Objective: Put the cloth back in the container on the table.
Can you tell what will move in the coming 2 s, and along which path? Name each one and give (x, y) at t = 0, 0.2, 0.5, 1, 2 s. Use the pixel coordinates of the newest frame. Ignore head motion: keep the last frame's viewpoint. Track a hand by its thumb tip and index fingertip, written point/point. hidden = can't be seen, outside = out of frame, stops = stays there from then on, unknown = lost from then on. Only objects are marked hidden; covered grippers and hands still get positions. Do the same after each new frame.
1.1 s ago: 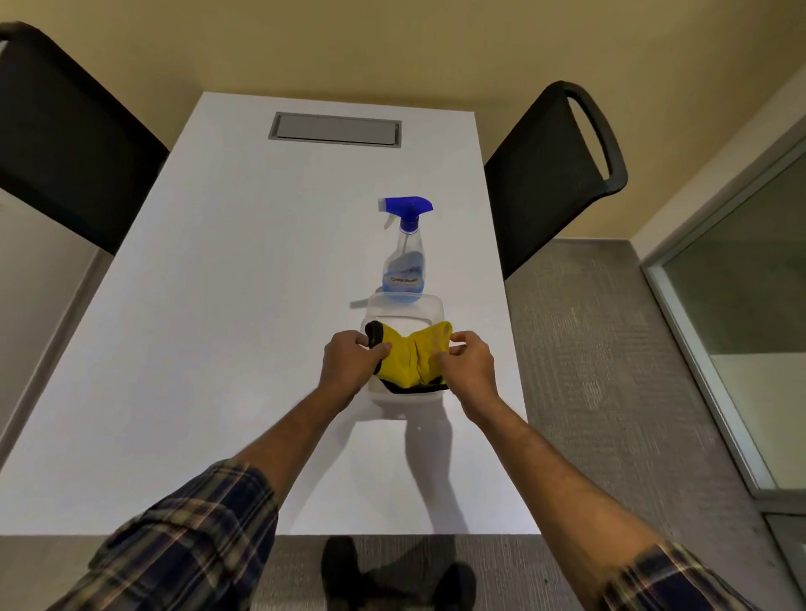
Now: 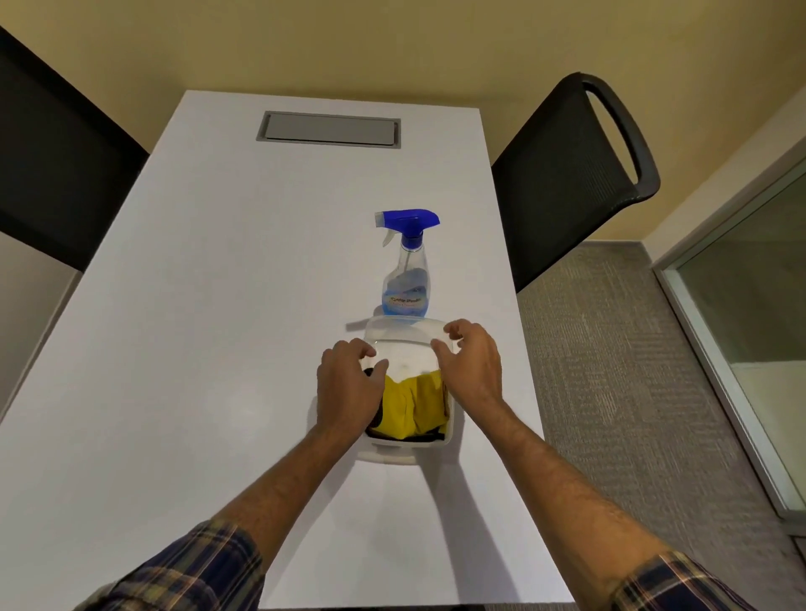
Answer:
clear spray bottle with blue trigger: (407, 267) (407, 267) (409, 267) (414, 231) (413, 321)
left hand: (385, 359)/(373, 353) (391, 310)/(378, 287) (400, 276)/(390, 250) (401, 256)/(388, 221) (408, 330)/(397, 300)
right hand: (436, 339)/(447, 328) (421, 299)/(445, 277) (404, 277)/(426, 248) (412, 242)/(419, 213) (412, 326)/(420, 299)

